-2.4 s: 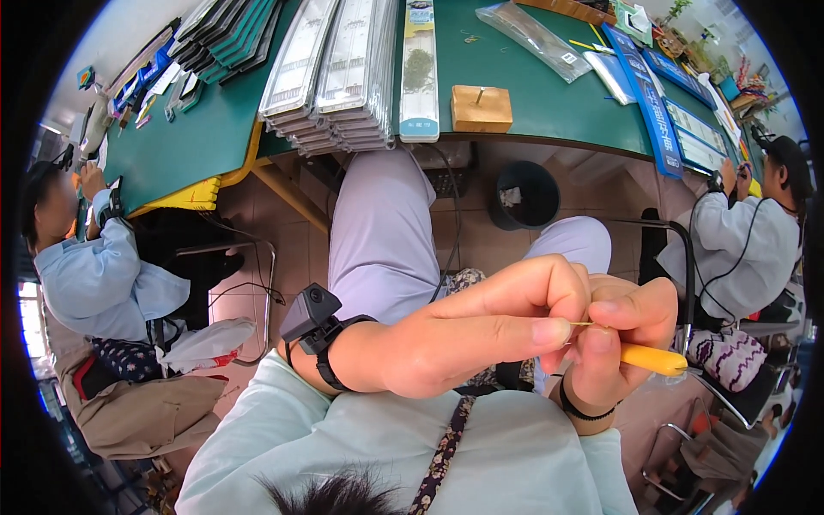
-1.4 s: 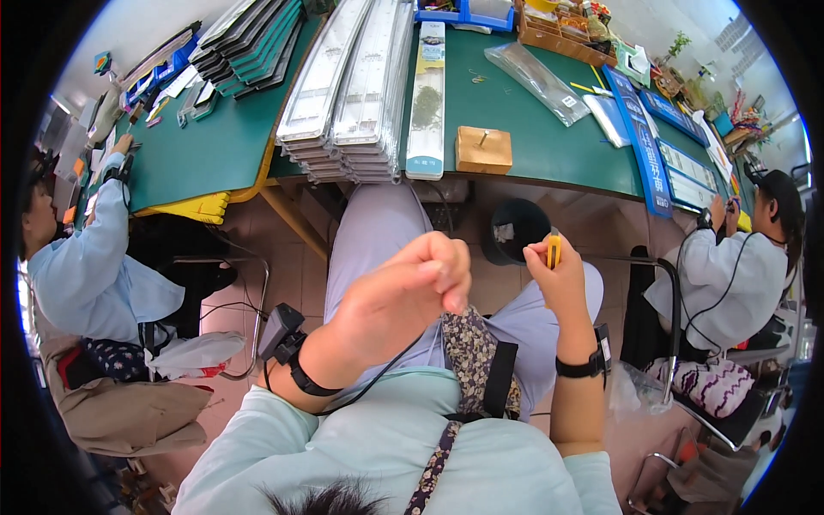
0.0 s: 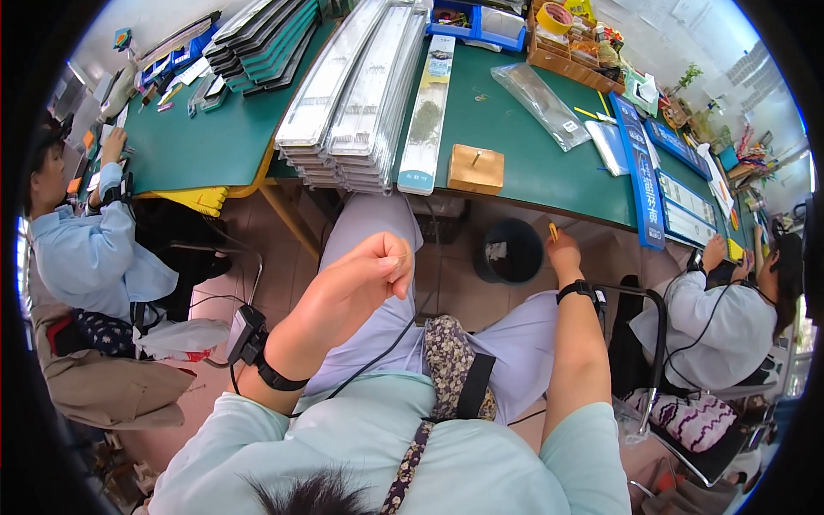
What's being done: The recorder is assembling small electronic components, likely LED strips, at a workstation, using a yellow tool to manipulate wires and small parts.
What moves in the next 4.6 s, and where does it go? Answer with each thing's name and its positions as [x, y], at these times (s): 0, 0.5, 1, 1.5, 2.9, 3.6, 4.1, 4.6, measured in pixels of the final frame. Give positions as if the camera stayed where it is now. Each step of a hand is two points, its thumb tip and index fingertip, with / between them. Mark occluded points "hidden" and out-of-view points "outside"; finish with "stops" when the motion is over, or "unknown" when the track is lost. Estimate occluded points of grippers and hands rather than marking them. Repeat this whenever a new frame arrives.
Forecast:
yellow utility knife: [554, 233] [557, 233] [556, 241] [549, 305] [514, 360] [510, 375] stops
small thin metal hook: hidden hidden [411, 255] hidden [484, 354] [478, 370] [473, 372] [475, 376]
left hand: [390, 258]/[388, 272] [396, 258]/[395, 271] [395, 263]/[393, 273] [433, 306]/[434, 324] [464, 362]/[463, 366] [456, 381]/[459, 382] stops
right hand: [549, 240]/[554, 237] [549, 236]/[556, 236] [549, 243]/[559, 242] [532, 297]/[540, 269] [525, 352]/[527, 332] [513, 361]/[518, 342] [504, 356]/[504, 341] [507, 357]/[511, 344]

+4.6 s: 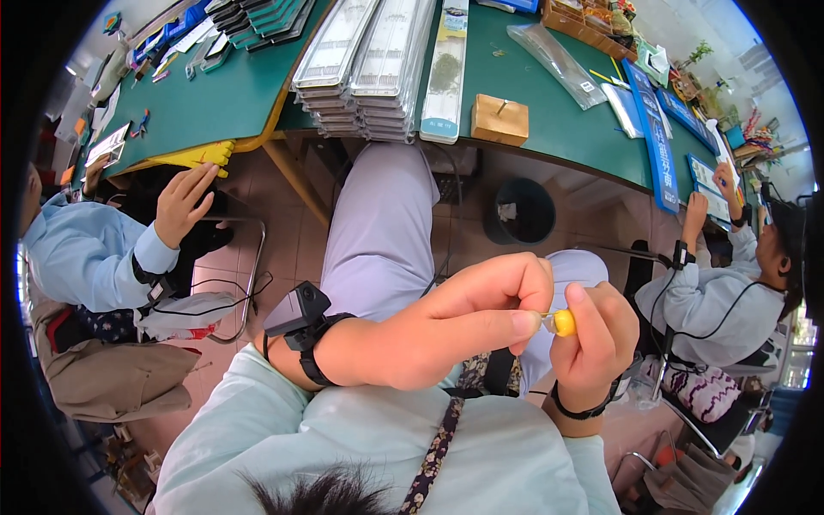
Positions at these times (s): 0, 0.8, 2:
yellow utility knife: [563, 322] [574, 352] [585, 230]
small thin metal hook: [545, 315] [541, 316] [496, 259]
left hand: [528, 321]/[523, 326] [527, 323]/[521, 326] [487, 264]/[473, 274]
right hand: [558, 302]/[576, 281] [535, 318]/[554, 297] [561, 222]/[566, 215]

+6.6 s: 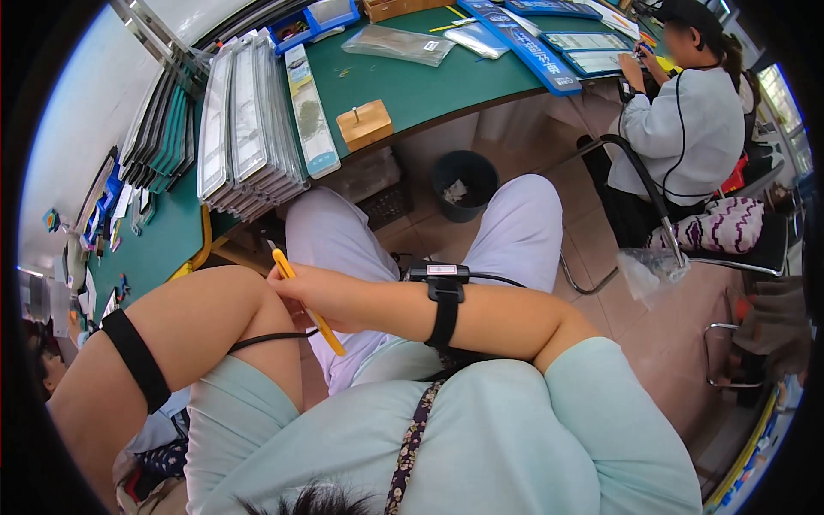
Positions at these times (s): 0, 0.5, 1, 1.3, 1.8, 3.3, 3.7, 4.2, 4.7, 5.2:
yellow utility knife: [306, 300] [309, 278] [366, 231] [347, 271] [327, 265] [536, 186] [541, 230] [537, 228] [533, 224] [533, 222]
right hand: [262, 283]/[267, 292] [270, 265]/[271, 272] [326, 214]/[320, 226] [313, 258]/[312, 265] [310, 268]/[314, 282] [530, 150]/[522, 157] [538, 201]/[530, 207] [532, 198]/[522, 204] [530, 195]/[519, 201] [531, 191]/[518, 198]

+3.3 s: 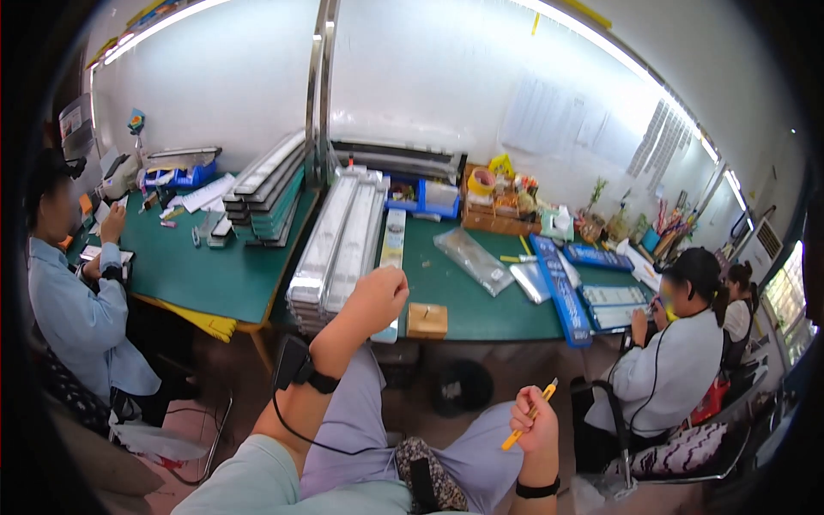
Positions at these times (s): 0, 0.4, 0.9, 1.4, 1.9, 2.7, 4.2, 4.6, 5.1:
yellow utility knife: [529, 416] [517, 446] [514, 444] [513, 440] [513, 439] [507, 436] [508, 426] [499, 428] [513, 443]
small thin metal hook: hidden hidden hidden hidden hidden hidden [454, 395] [465, 437] [466, 442]
left hand: [403, 290]/[401, 289] [412, 304]/[409, 304] [411, 309]/[408, 311] [414, 311]/[409, 310] [414, 315]/[410, 313] [417, 320]/[414, 318] [432, 395]/[436, 386] [450, 430]/[442, 427] [457, 441]/[443, 441]
right hand: [535, 390]/[528, 394] [523, 424]/[516, 427] [520, 421]/[510, 423] [518, 418]/[509, 420] [521, 415]/[509, 418] [519, 417]/[509, 421] [519, 406]/[503, 410] [467, 441]/[476, 422] [467, 447]/[478, 433]

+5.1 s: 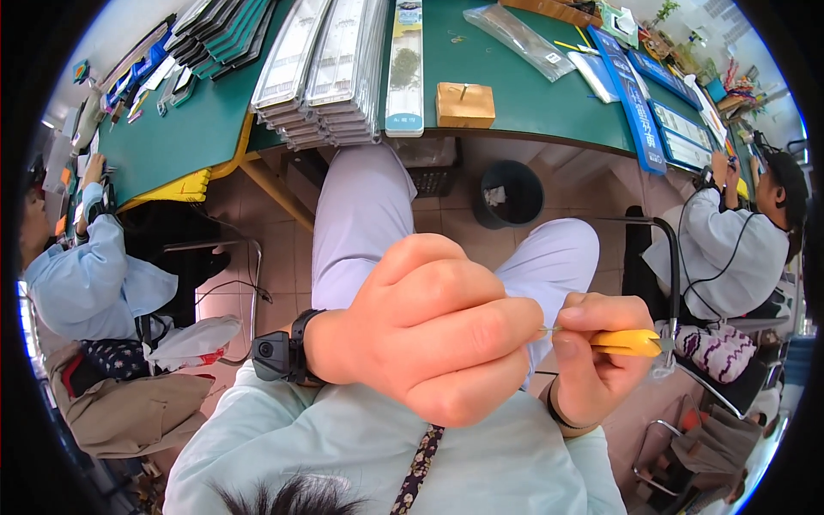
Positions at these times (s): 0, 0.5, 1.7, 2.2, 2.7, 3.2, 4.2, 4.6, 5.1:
yellow utility knife: [623, 342] [623, 349] [612, 352] [611, 360] [597, 363] [593, 368] [587, 381] [591, 387] [596, 384]
small thin metal hook: [547, 330] [554, 341] [556, 337] [560, 332] [550, 321] [554, 313] hidden hidden hidden
left hand: [530, 320]/[513, 344] [533, 330]/[532, 328] [530, 333]/[534, 330] [537, 330]/[535, 326] [521, 320]/[527, 312] [534, 320]/[528, 313] [518, 323]/[539, 318] [519, 327]/[536, 340] [509, 331]/[529, 344]
right hand: [543, 330]/[569, 314] [551, 339]/[573, 319] [541, 331]/[571, 318] [542, 322]/[574, 310] [539, 312]/[569, 297] [537, 308]/[570, 294] [543, 316]/[566, 309] [534, 331]/[558, 322] [534, 329]/[559, 324]

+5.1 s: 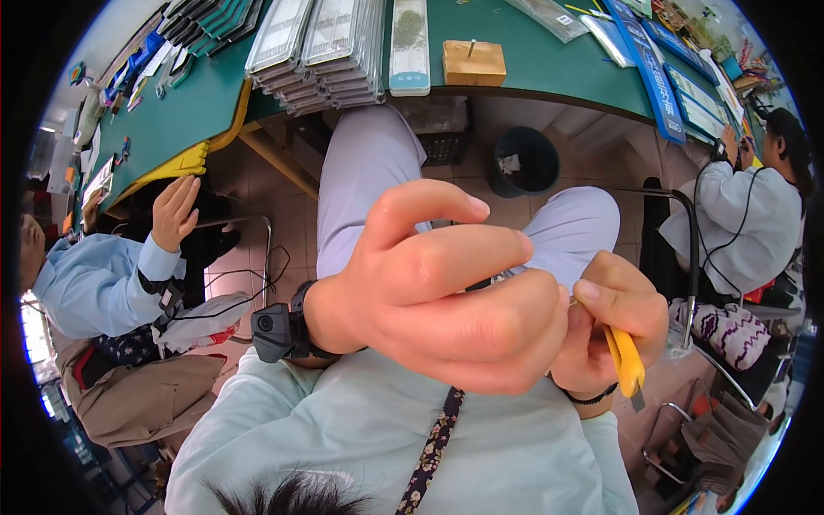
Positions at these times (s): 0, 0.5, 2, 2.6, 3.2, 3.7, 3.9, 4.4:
yellow utility knife: [626, 360] [639, 324] [632, 365] [602, 364] [606, 364] [597, 375] [591, 379] [575, 378]
left hand: [525, 296]/[550, 310] [534, 296]/[551, 311] [520, 305]/[543, 296] [504, 320]/[534, 287] [510, 303]/[520, 283] [500, 314]/[508, 300] [499, 317]/[502, 304] [495, 315]/[499, 302]
right hand: [554, 295]/[584, 287] [551, 309]/[575, 299] [530, 337]/[591, 326] [517, 330]/[563, 339] [513, 327]/[574, 319] [511, 339]/[558, 341] [507, 342]/[552, 343] [512, 319]/[548, 336]

